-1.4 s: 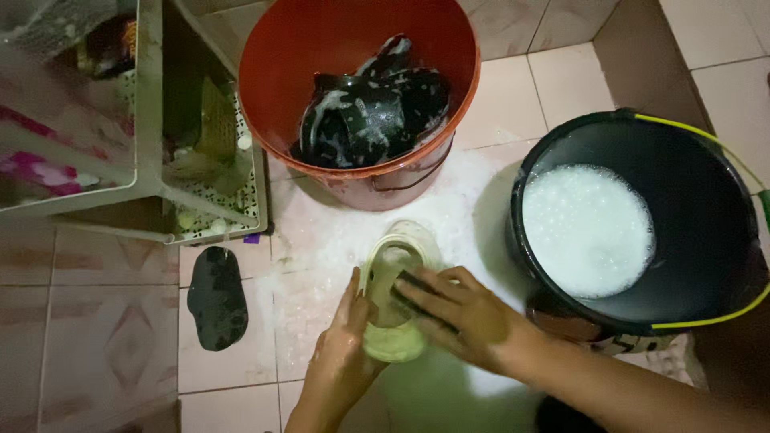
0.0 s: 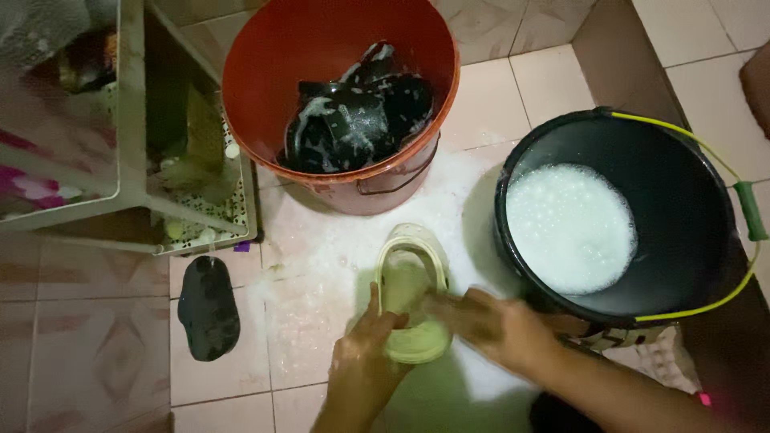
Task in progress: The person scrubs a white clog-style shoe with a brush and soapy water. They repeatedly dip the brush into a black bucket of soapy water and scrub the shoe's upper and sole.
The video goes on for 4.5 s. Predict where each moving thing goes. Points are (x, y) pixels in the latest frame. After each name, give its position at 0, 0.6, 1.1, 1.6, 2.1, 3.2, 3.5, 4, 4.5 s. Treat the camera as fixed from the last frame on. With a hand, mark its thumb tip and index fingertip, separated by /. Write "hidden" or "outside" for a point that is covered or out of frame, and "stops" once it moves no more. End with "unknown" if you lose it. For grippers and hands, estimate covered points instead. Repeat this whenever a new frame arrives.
white clog shoe: (411, 295) (396, 287) (380, 304) (400, 309) (398, 300) (394, 303) (374, 303) (389, 299) (405, 302)
small scrub brush: (431, 306) (474, 235) (559, 210) (435, 248) (390, 300) (430, 262) (447, 267) (563, 184) (557, 201)
left hand: (420, 351)/(402, 319) (368, 341)/(352, 277) (313, 305)/(320, 308) (369, 330)/(362, 277) (367, 332)/(365, 282) (359, 327)/(352, 265) (336, 320)/(318, 287) (347, 341)/(334, 351) (390, 297)/(380, 275)
right hand: (448, 336)/(420, 306) (501, 267)/(484, 239) (544, 214)/(545, 222) (451, 293)/(435, 244) (414, 328)/(391, 290) (434, 297)/(422, 256) (447, 282)/(440, 257) (572, 194)/(565, 180) (569, 190)/(546, 186)

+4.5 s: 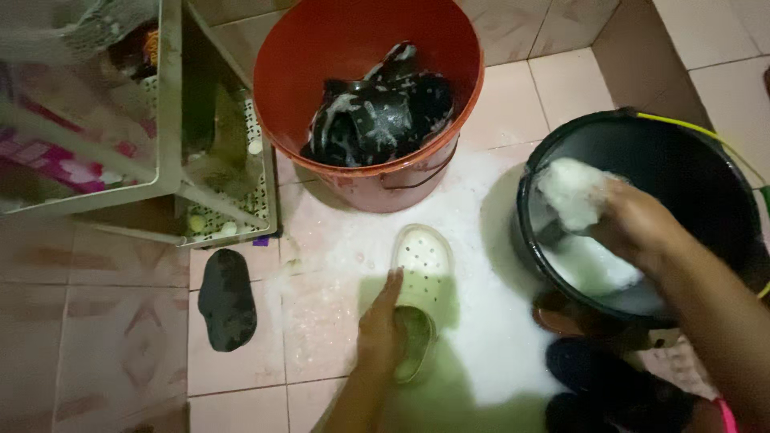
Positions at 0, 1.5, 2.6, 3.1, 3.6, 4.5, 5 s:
white clog shoe: (419, 298) (432, 322) (437, 324) (442, 330) stops
small scrub brush: (570, 202) (442, 257) (457, 292) (453, 297) (455, 335) (454, 354) (460, 341)
left hand: (404, 292)/(395, 271) (407, 341)/(407, 301) (418, 335)/(414, 310) (426, 339)/(412, 305) (432, 341)/(416, 309) (433, 346)/(414, 304) (437, 344)/(416, 299)
right hand: (583, 191)/(560, 188) (454, 279)/(434, 254) (491, 315)/(440, 293) (471, 326)/(441, 295) (475, 369)/(445, 344) (462, 382)/(439, 350) (488, 370)/(453, 347)

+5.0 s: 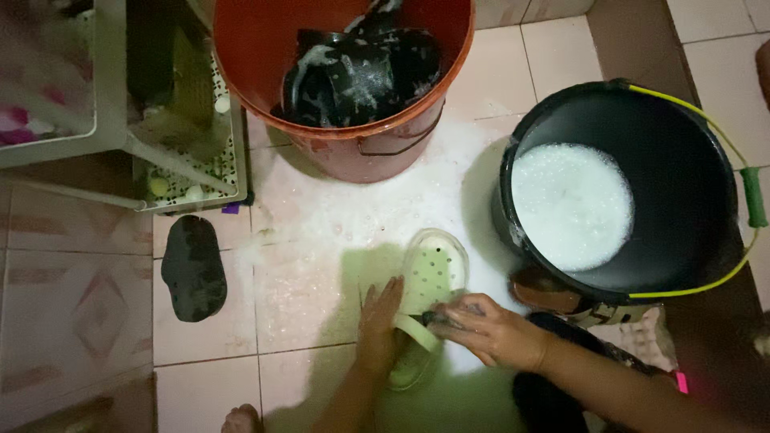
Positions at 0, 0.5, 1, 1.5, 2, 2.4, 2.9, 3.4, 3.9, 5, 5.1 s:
white clog shoe: (427, 306) (426, 303) (428, 306) (432, 306) (439, 304) (435, 307) (435, 301) (440, 291) (446, 251) (422, 263) (393, 286)
small scrub brush: (440, 319) (454, 263) (410, 281) (445, 276) (460, 298) (462, 235) (503, 319) (568, 184) (570, 162) (414, 215) (378, 289)
left hand: (417, 321)/(398, 275) (403, 321)/(399, 276) (409, 315)/(405, 278) (415, 318)/(409, 279) (416, 321)/(416, 278) (422, 315)/(414, 279) (422, 299)/(405, 245) (463, 274)/(429, 214) (464, 269)/(407, 171) (426, 267)/(398, 209) (425, 265)/(415, 230)
right hand: (466, 348)/(433, 325) (473, 284)/(451, 259) (426, 292)/(403, 285) (463, 301)/(436, 278) (466, 304)/(459, 274) (470, 258)/(462, 227) (516, 335)/(503, 322) (580, 188)/(577, 164) (605, 124)/(562, 131) (405, 242)/(366, 208) (385, 282)/(357, 250)

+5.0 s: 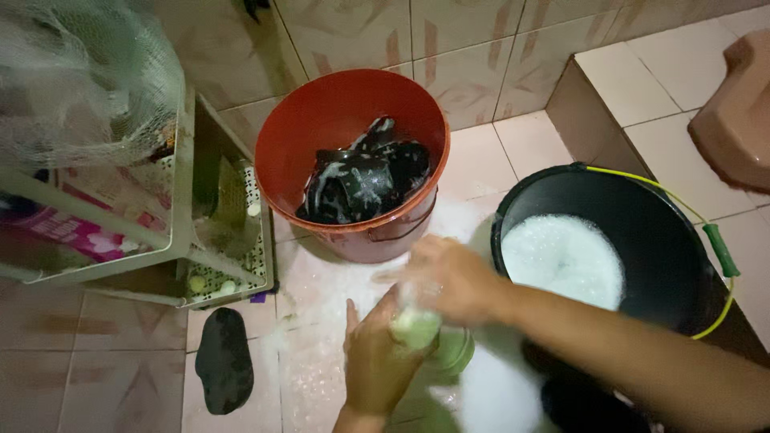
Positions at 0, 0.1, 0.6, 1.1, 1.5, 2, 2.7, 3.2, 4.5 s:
white clog shoe: (431, 334) (407, 359) (424, 338) (407, 342) (400, 339) (398, 341) (385, 327) (393, 345) (420, 326)
small scrub brush: (416, 292) (392, 363) (405, 272) (399, 274) (403, 284) (390, 282) (377, 336) (380, 304) (441, 289)
left hand: (434, 338)/(404, 287) (433, 336)/(420, 305) (430, 345)/(406, 296) (404, 357)/(384, 299) (391, 365)/(371, 307) (392, 365)/(375, 304) (386, 353)/(377, 297) (388, 363)/(370, 301) (441, 361)/(373, 277)
right hand: (412, 316)/(375, 290) (398, 355)/(371, 328) (394, 284)/(368, 268) (390, 293)/(365, 269) (402, 293)/(372, 280) (385, 279)/(364, 277) (383, 336)/(374, 295) (383, 305)/(362, 293) (438, 280)/(409, 247)

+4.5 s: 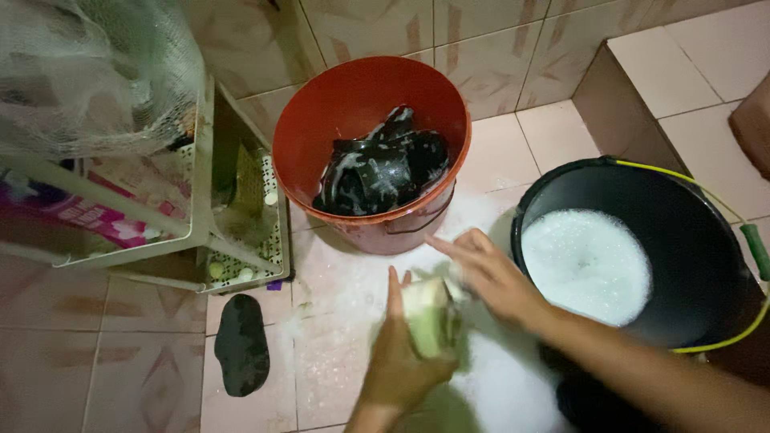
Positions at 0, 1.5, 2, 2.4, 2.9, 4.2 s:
white clog shoe: (433, 320) (459, 377) (435, 341) (411, 345) (413, 338) (402, 325)
small scrub brush: (455, 284) (441, 355) (456, 323) (415, 329) (427, 312) (388, 354)
left hand: (454, 356)/(386, 271) (490, 383)/(471, 336) (444, 395)/(433, 313) (438, 374)/(415, 321) (431, 375)/(406, 314) (429, 363)/(409, 331)
right hand: (451, 274)/(422, 241) (455, 370)/(414, 349) (444, 316)/(418, 294) (417, 338)/(387, 299) (423, 334)/(390, 300) (395, 353)/(361, 321)

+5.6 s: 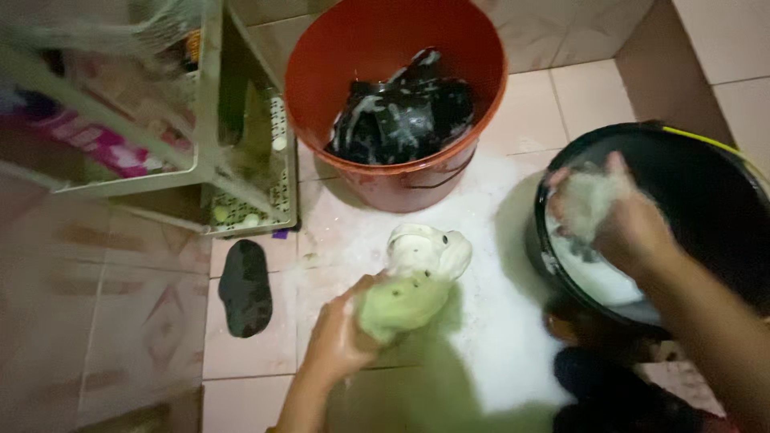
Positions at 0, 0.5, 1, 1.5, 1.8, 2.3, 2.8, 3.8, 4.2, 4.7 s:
white clog shoe: (415, 284) (413, 286) (408, 269) (400, 271) (398, 271) (405, 278) (394, 271) (396, 287) (403, 300) (421, 307)
small scrub brush: (585, 207) (434, 261) (465, 340) (466, 347) (486, 305) (590, 204) (574, 238) (591, 226) (596, 227) (594, 248)
left hand: (403, 334)/(389, 280) (414, 326)/(400, 273) (409, 308)/(389, 268) (363, 310)/(348, 262) (358, 314)/(345, 267) (373, 325)/(358, 268) (355, 316)/(343, 273) (346, 299)/(343, 297) (358, 321)/(345, 316) (381, 305)/(355, 308)
right hand: (586, 181)/(565, 183) (425, 280)/(414, 268) (459, 278)/(446, 267) (485, 364)/(462, 326) (487, 322)/(478, 293) (584, 208)/(588, 204) (573, 235)/(577, 231) (583, 240)/(581, 232) (592, 244)/(587, 235) (602, 253)/(594, 243)

